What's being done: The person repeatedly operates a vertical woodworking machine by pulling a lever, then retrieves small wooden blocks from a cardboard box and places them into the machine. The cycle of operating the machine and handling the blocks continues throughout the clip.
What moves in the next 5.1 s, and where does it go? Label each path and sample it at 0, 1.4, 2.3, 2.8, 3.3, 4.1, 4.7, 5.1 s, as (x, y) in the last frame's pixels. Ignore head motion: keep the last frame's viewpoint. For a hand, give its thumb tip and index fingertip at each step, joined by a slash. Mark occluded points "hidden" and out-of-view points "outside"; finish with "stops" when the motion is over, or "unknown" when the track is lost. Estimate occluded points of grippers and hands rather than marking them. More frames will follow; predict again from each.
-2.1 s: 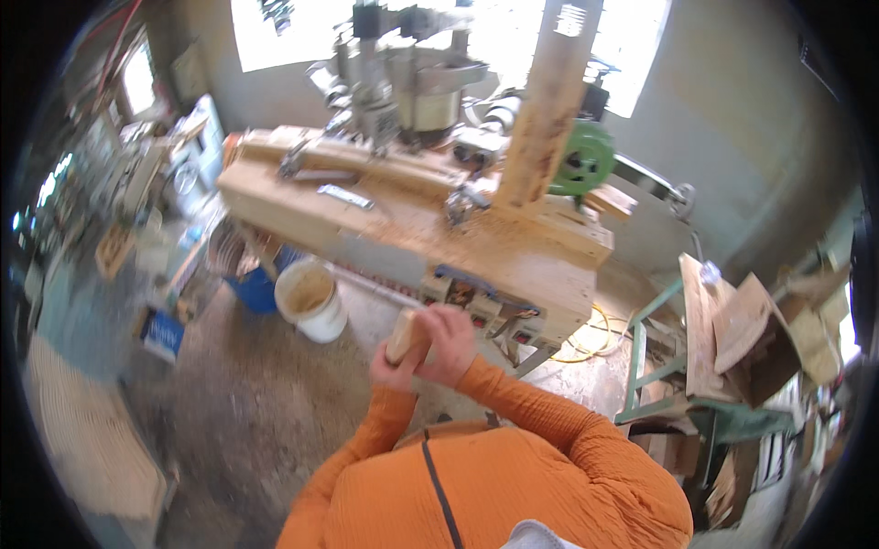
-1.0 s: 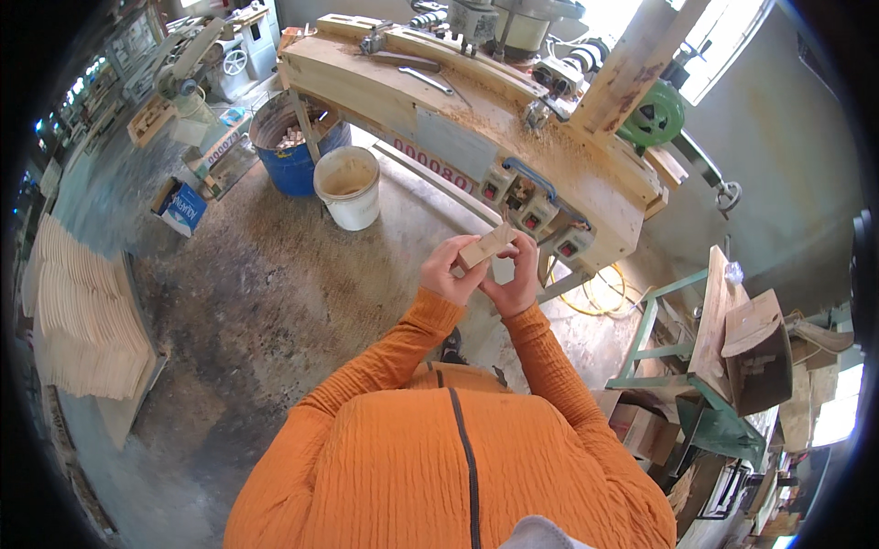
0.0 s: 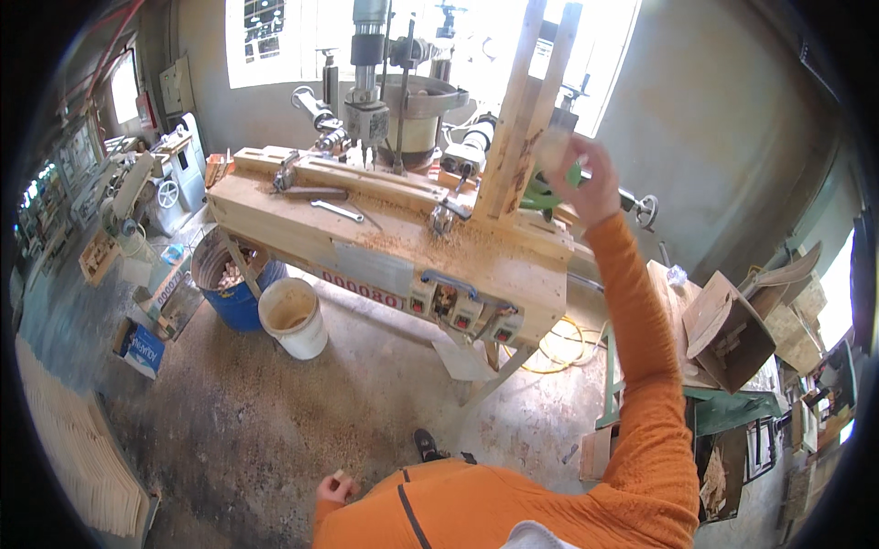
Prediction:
small stack of wooden blocks: (552, 148) (558, 7) hidden hidden hidden hidden hidden hidden
small wooden block: (339, 478) (366, 408) (514, 450) (704, 381) (688, 373) stops
left hand: (352, 476)/(347, 474) (376, 409)/(369, 407) (505, 453)/(503, 441) (580, 440)/(575, 437) (640, 432)/(635, 429) (630, 443)/(622, 442) (618, 442)/(609, 441) (677, 392)/(673, 398)
right hand: (553, 172)/(568, 142) (556, 11)/(562, 0) (521, 460)/(515, 446) (697, 388)/(702, 379) (688, 384)/(690, 375) (707, 361)/(713, 359) (722, 338)/(725, 333) (708, 377)/(710, 362)

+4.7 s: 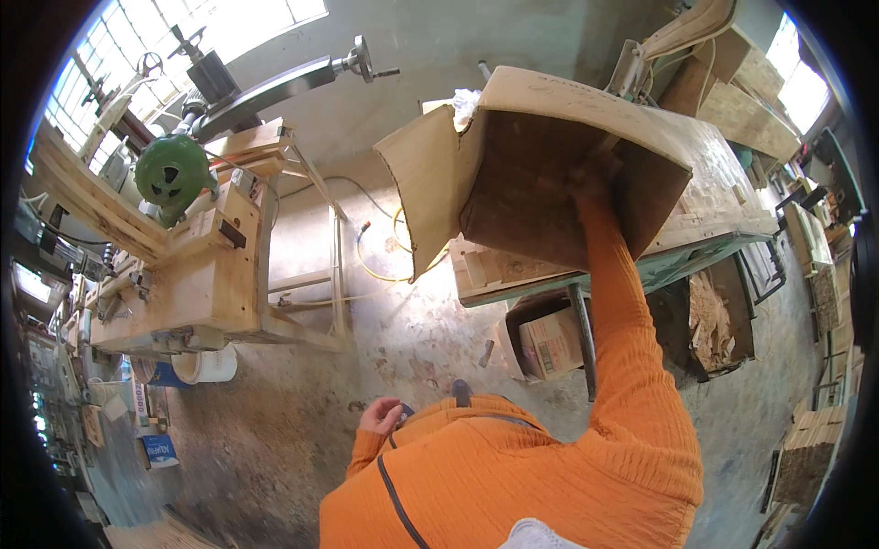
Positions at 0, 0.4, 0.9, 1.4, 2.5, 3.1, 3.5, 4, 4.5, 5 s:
stack of wooden blocks: hidden (478, 267) (430, 333) (397, 365) (390, 358) (392, 366) (400, 364) (390, 376) stops
left hand: (399, 406)/(399, 400) (423, 340)/(442, 337) (431, 354)/(422, 332) (401, 368)/(386, 354) (396, 364)/(382, 350) (400, 374)/(387, 356) stops
right hand: (570, 170)/(580, 157) (491, 292)/(498, 255) (447, 333)/(453, 325) (418, 367)/(412, 354) (505, 243)/(506, 234) (504, 261)/(500, 235) (425, 361)/(415, 339) (411, 370)/(401, 352) stops

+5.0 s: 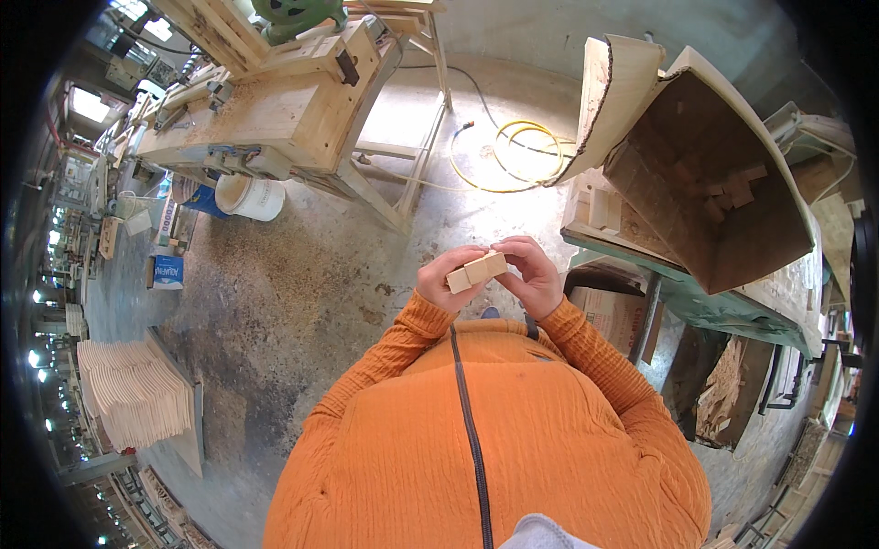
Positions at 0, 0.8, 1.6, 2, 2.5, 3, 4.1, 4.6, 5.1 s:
stack of wooden blocks: (477, 270) (469, 276) (366, 320) (301, 357) (280, 371) (265, 367) (278, 367) (278, 368) (292, 359)
left hand: (485, 277)/(481, 254) (479, 281)/(472, 260) (378, 320)/(359, 307) (310, 355)/(293, 349) (287, 366)/(286, 359) (274, 374)/(265, 363) (281, 368)/(282, 361) (285, 371)/(285, 364) (301, 364)/(300, 356)
right hand: (498, 275)/(498, 250) (492, 280)/(488, 256) (387, 316)/(373, 297) (319, 355)/(301, 336) (300, 391)/(274, 356) (278, 387)/(259, 354) (290, 387)/(268, 355) (289, 386)/(268, 357) (301, 379)/(282, 348)

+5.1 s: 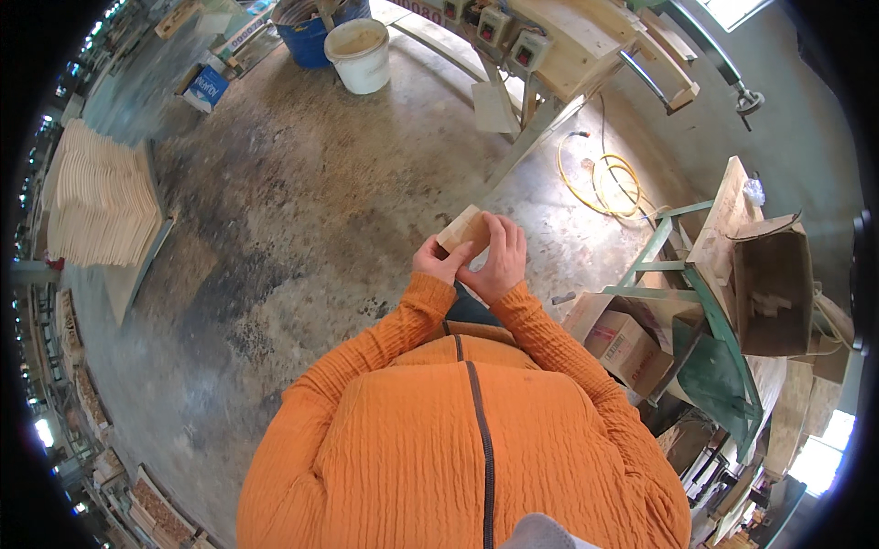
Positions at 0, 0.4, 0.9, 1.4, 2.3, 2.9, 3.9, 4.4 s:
stack of wooden blocks: (463, 232) (431, 212) (452, 172) (452, 132) (357, 75) (355, 74) hidden hidden
left hand: (468, 243)/(458, 233) (447, 225)/(436, 219) (446, 170)/(455, 165) (444, 137)/(441, 125) (351, 75)/(370, 78) (360, 99)/(379, 89) (367, 65)/(372, 69) (383, 60)/(388, 65)
right hand: (461, 260)/(487, 213) (440, 239)/(451, 189) (455, 196)/(463, 145) (449, 154)/(463, 105) (341, 100)/(371, 53) (347, 79)/(373, 35) unknown

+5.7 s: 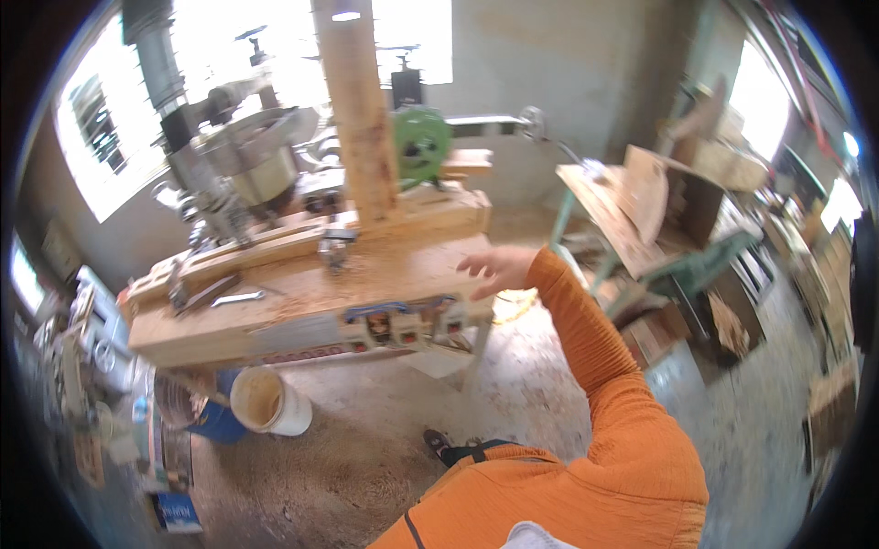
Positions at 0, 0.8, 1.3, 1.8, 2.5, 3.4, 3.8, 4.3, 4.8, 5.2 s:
small wooden block: hidden hidden hidden hidden (629, 290) (638, 285) (649, 300) (620, 360) (621, 380) (617, 383)
small wooden block: hidden hidden hidden hidden hidden (665, 250) (656, 298) (627, 352) (628, 373) (627, 376)
left hand: (398, 489)/(392, 490) (468, 449)/(459, 448) (572, 413)/(561, 418) (587, 379)/(577, 384) (635, 294)/(630, 289) (649, 291)/(638, 285) (653, 305)/(650, 290) (631, 361)/(621, 348) (627, 384)/(622, 369) (623, 386)/(614, 371)
right hand: (475, 296)/(460, 266) (659, 227)/(663, 213) (678, 188)/(682, 185) (675, 196)/(672, 195) (653, 233)/(652, 227) (672, 261)/(665, 251) (658, 303)/(654, 289) (631, 356)/(624, 344) (631, 381)/(622, 368) (627, 386)/(620, 372)

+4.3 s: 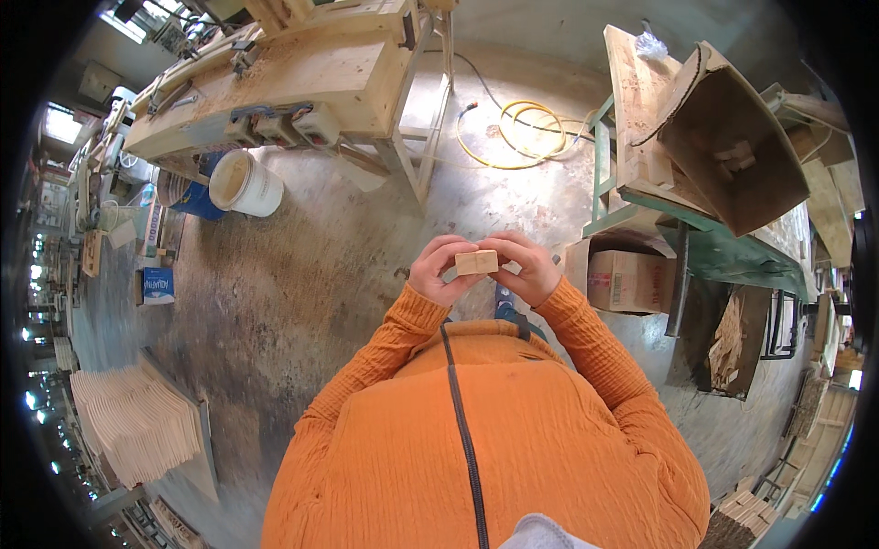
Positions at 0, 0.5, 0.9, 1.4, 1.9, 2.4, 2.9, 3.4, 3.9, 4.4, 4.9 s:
small wooden block: (466, 264) (457, 291) (454, 290) (448, 282) (457, 294) (437, 294) (446, 307) (460, 285) (508, 265) (523, 258) (525, 256)
small wooden block: (486, 261) (478, 289) (474, 292) (473, 281) (503, 256) (472, 290) (465, 306) (478, 284) (523, 283) (538, 274) (542, 269)
left hand: (483, 276)/(476, 249) (468, 302)/(464, 277) (463, 300)/(455, 273) (454, 295)/(449, 274) (456, 303)/(455, 280) (456, 309)/(449, 282) (462, 314)/(456, 293) (475, 298)/(472, 284) (512, 279)/(514, 262) (531, 267)/(529, 251) (535, 261)/(527, 247)
right hand: (493, 271)/(483, 246) (476, 303)/(470, 277) (469, 305)/(466, 281) (465, 299)/(464, 271) (504, 276)/(505, 244) (477, 306)/(474, 283) (472, 315)/(470, 293) (482, 308)/(484, 287) (643, 208)/(641, 199) (699, 155)/(702, 143) (702, 139)/(703, 131)

